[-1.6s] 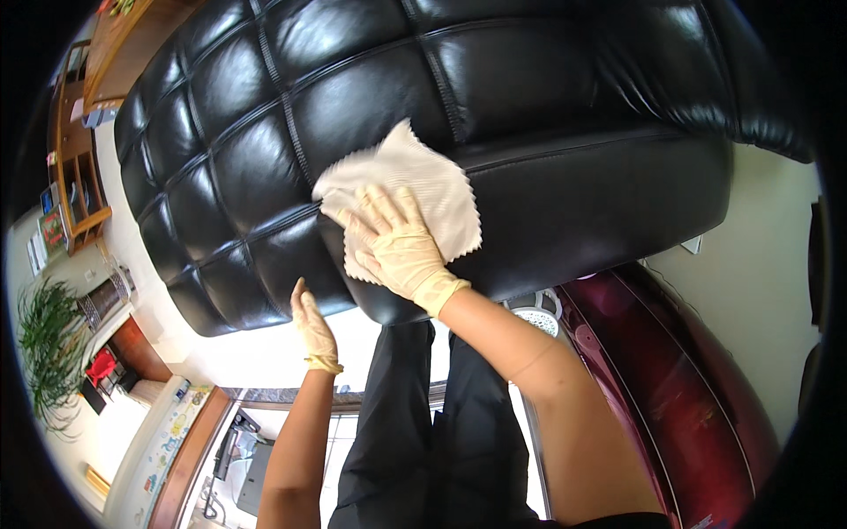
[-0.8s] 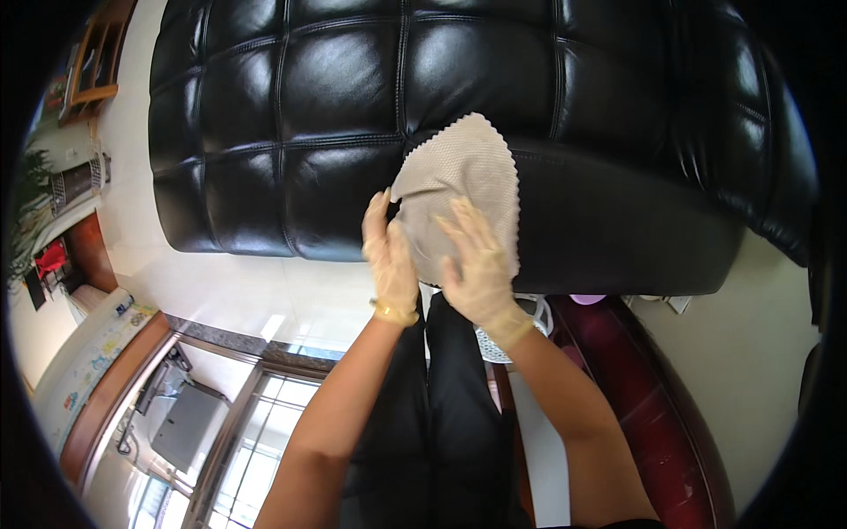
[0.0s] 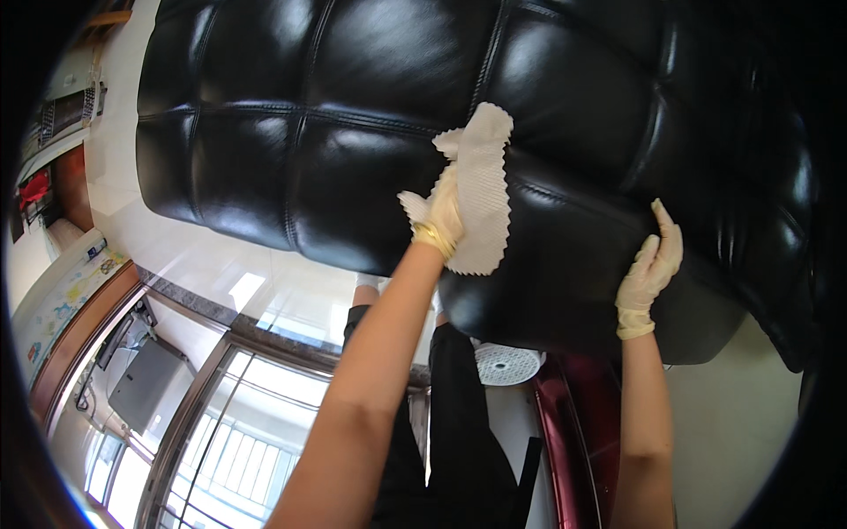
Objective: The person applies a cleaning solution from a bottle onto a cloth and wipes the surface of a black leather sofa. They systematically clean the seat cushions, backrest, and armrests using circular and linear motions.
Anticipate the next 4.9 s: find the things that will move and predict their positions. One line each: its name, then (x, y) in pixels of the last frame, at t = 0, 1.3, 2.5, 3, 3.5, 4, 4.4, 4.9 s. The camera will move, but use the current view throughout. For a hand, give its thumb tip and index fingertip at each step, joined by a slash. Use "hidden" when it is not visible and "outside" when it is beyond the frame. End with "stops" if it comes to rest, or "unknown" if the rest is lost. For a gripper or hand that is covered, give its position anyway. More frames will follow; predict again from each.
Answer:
beige cleaning cloth with zigzag edges: (474, 189) (380, 185) (364, 214) (395, 231) (410, 226) (423, 272) (238, 198) (281, 208)
left hand: (467, 182)/(470, 153) (429, 202)/(429, 155) (394, 226)/(369, 187) (430, 245)/(418, 205) (445, 253)/(446, 215) (450, 272)/(452, 275) (273, 241)/(271, 216) (308, 222)/(293, 190)
right hand: (656, 235)/(659, 201) (663, 241)/(659, 212) (661, 239)/(656, 212) (665, 236)/(662, 210) (662, 236)/(660, 208) (662, 235)/(660, 209) (668, 235)/(678, 202) (275, 46)/(265, 16)

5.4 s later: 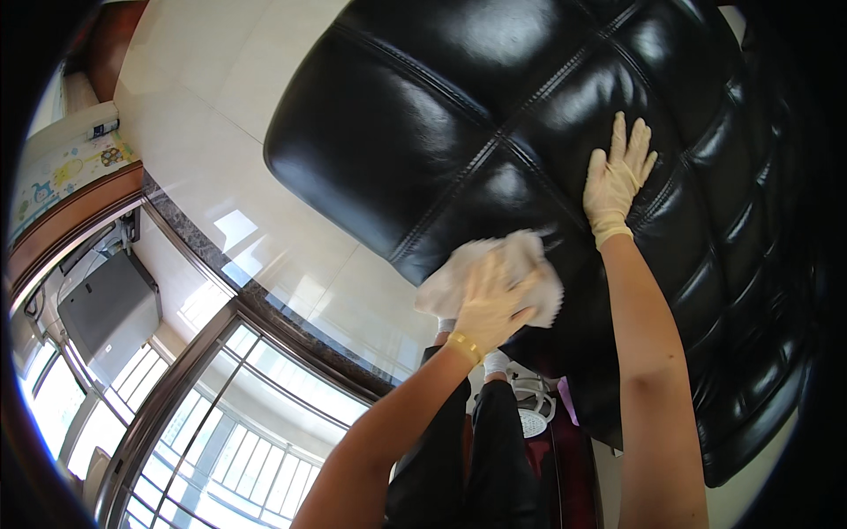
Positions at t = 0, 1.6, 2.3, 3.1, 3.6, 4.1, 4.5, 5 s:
beige cleaning cloth with zigzag edges: (492, 279) (378, 185) (327, 91) (346, 95) (348, 245) (336, 199) (397, 48) outside
left hand: (531, 308)/(538, 265) (403, 184)/(378, 146) (349, 69)/(343, 48) (347, 75)/(369, 62) (336, 193)/(357, 181) (316, 184)/(336, 175) (477, 74)/(433, 7) (332, 93)/(315, 71)
right hand: (599, 148)/(620, 111) (600, 167)/(618, 132) outside (462, 7)/outside (457, 4)/outside outside (587, 102)/(542, 76) outside

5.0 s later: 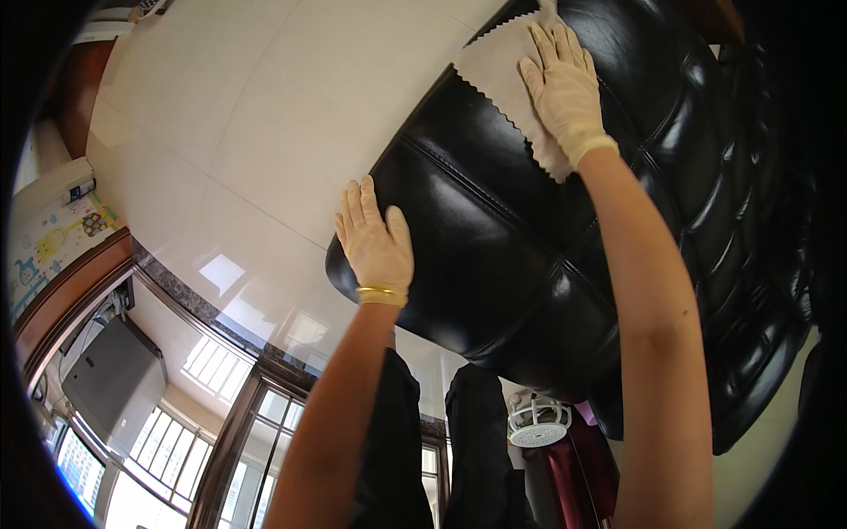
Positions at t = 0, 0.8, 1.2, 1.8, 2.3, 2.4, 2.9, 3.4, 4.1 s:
beige cleaning cloth with zigzag edges: (519, 86) (508, 92) (508, 119) (569, 116) (568, 182) (520, 202) (504, 159) (581, 173) (607, 280)
left hand: (390, 210)/(363, 179) (390, 222)/(359, 190) (396, 221)/(363, 193) (387, 217)/(354, 191) (319, 194)/(319, 189) (300, 165)/(305, 166) (270, 32)/(274, 46) outside (639, 96)/(666, 100)
right hand: (518, 70)/(527, 36) (499, 91)/(497, 60) (457, 128)/(451, 82) (558, 113)/(577, 80) (542, 164)/(583, 154) (490, 171)/(532, 159) (470, 132)/(516, 122) (575, 171)/(607, 176) (606, 264)/(628, 284)

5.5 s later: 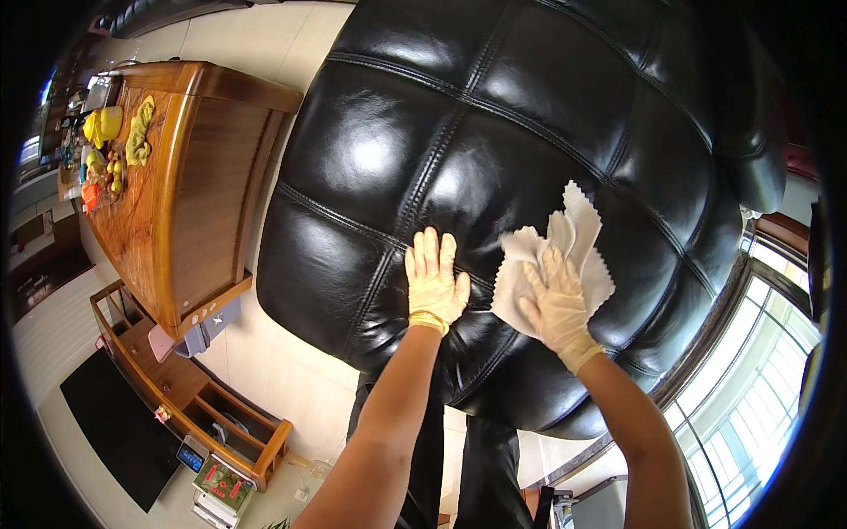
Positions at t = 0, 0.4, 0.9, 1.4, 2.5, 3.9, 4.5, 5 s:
beige cleaning cloth with zigzag edges: (553, 264) (505, 216) (430, 151) (374, 56) (351, 158) (343, 224) (303, 237) (309, 198)
left hand: (465, 271)/(444, 231) (435, 287)/(417, 247) (284, 244)/(271, 226) (302, 242)/(283, 221) (297, 247)/(279, 229) (242, 384)/(264, 363) (265, 342)/(278, 328) (282, 340)/(292, 327)
right hand: (522, 281)/(523, 239) (476, 235)/(478, 194) (392, 158)/(389, 114) (341, 94)/(343, 66) (350, 184)/(333, 154) (337, 252)/(328, 219) (297, 262)/(289, 233) (301, 232)/(321, 214)

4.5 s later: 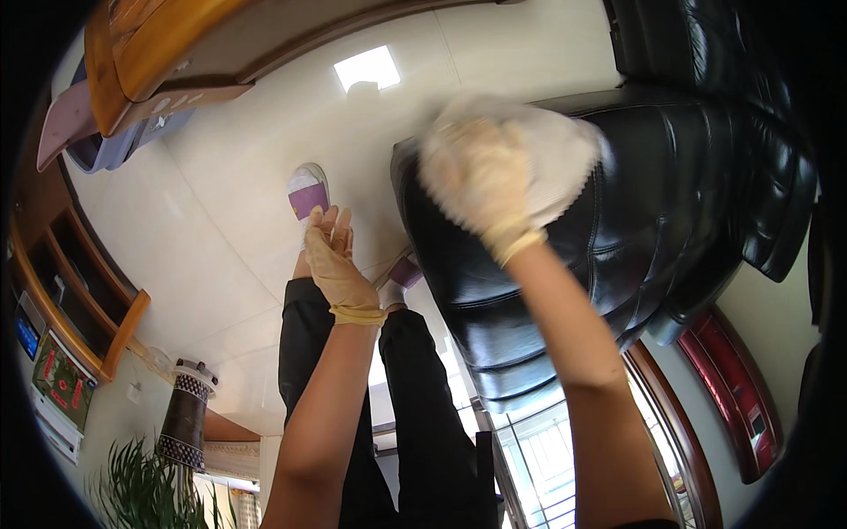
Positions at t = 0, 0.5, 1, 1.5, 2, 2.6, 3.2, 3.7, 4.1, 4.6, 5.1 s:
beige cleaning cloth with zigzag edges: (510, 161) (518, 124) (485, 127) (547, 118) (599, 114) (523, 160) (500, 176) (485, 119) (600, 118) (640, 114) (670, 129)
left hand: (304, 226)/(313, 207) (308, 226)/(317, 210) (306, 225)/(316, 206) (315, 237)/(323, 214) (346, 229)/(353, 207) (218, 239)/(239, 221) (146, 157)/(189, 153) outside outside unknown
right hand: (461, 166)/(471, 126) (457, 127)/(474, 125) (432, 146)/(447, 154) (382, 249)/(381, 245) (566, 100)/(569, 97) (498, 166)/(513, 127) (464, 193)/(478, 145) (515, 121)/(510, 115) (570, 106)/(578, 96) (621, 112)/(633, 102) (659, 122)/(679, 126)

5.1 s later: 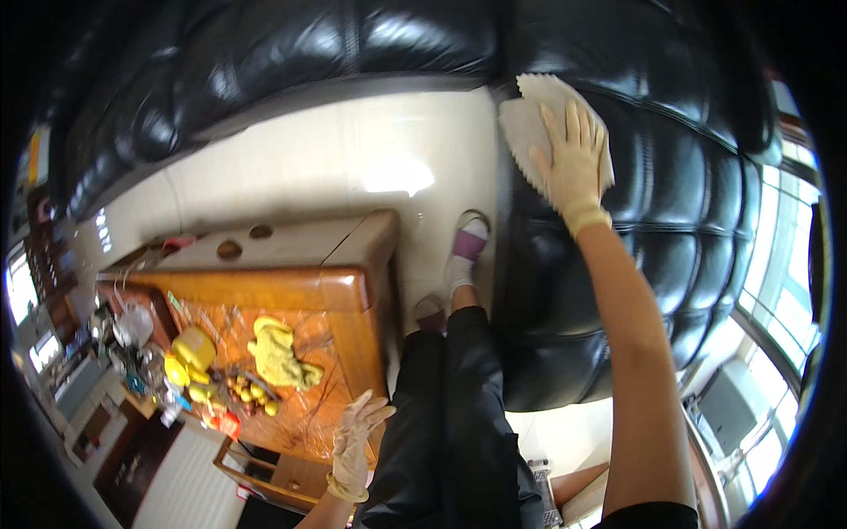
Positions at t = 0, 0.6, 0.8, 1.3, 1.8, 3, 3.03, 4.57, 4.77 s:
beige cleaning cloth with zigzag edges: (553, 138) (605, 178) (589, 125) (625, 146) (581, 140) (700, 187) (691, 173) (730, 203) (722, 169)
left hand: (351, 420)/(370, 393) (405, 276)/(404, 261) (481, 195)/(461, 189) (507, 25)/(486, 28) outside outside outside (647, 50)/(647, 25) (649, 53)/(648, 27)
right hand: (542, 154)/(550, 114) (574, 188)/(601, 154) (564, 128)/(586, 104) (599, 123)/(628, 122) (541, 122)/(582, 112) (679, 166)/(691, 164) (663, 144)/(680, 143) (723, 186)/(734, 191) (711, 155)/(723, 151)

